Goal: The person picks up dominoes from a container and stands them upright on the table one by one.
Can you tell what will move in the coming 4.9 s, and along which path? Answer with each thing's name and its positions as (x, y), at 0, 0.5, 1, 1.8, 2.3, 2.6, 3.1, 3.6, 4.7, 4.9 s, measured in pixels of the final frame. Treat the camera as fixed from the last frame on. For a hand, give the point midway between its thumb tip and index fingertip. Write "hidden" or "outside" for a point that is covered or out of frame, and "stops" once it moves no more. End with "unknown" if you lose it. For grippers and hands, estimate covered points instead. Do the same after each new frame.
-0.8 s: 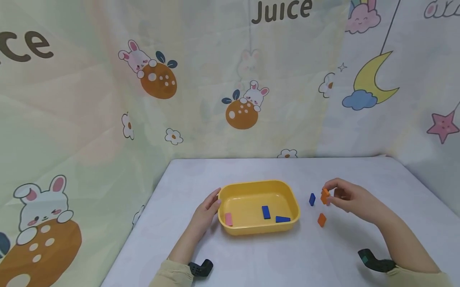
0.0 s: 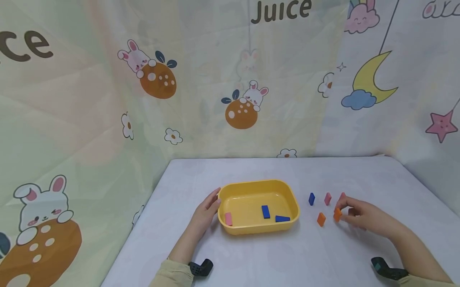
pink domino: (229, 218) (229, 218) (229, 218) (229, 218) (229, 218) (229, 218) (229, 218) (229, 218) (236, 212) (236, 212)
right hand: (340, 216) (339, 218) (340, 219) (338, 203) (301, 194) (276, 191) (247, 197) (233, 211) (236, 212) (238, 213)

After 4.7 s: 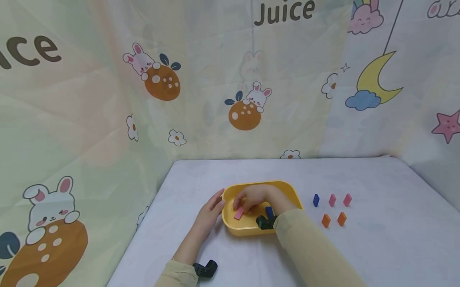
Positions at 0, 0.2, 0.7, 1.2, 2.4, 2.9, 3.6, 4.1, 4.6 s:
pink domino: (239, 213) (239, 214) (239, 214) (237, 203) (301, 186) (321, 190) (353, 202) (359, 214) (358, 217)
right hand: (239, 213) (241, 215) (240, 216) (242, 204) (303, 192) (323, 196) (355, 205) (361, 219) (361, 221)

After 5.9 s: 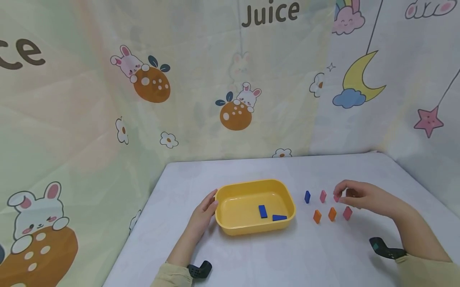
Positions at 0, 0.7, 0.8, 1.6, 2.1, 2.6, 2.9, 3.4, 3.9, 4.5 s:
blue domino: (262, 211) (262, 211) (262, 211) (255, 209) (252, 208) (250, 206) (249, 193) (269, 183) (299, 185) (340, 182)
right hand: (339, 199) (275, 196) (271, 198) (256, 206) (257, 210) (256, 207) (254, 198) (272, 186) (301, 187) (344, 184)

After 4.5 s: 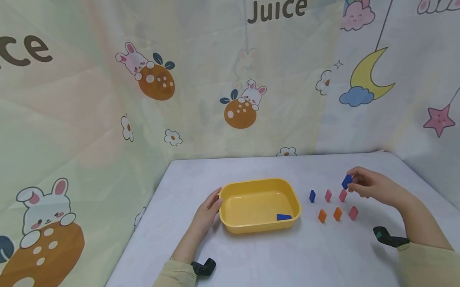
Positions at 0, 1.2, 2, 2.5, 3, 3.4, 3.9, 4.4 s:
blue domino: (347, 182) (351, 195) stops
right hand: (351, 184) (354, 196) (356, 196) (357, 195) (347, 188) (306, 187) (278, 203) (276, 210)

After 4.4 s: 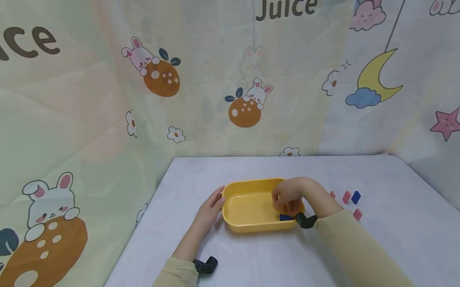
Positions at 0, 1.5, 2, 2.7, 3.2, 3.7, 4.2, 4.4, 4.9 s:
blue domino: (286, 218) (261, 211) (261, 210) (291, 189) (352, 194) (373, 204) (371, 211) stops
right hand: (279, 210) (263, 211) (265, 211) (294, 193) (356, 196) (378, 203) (375, 211) (375, 212) (375, 216)

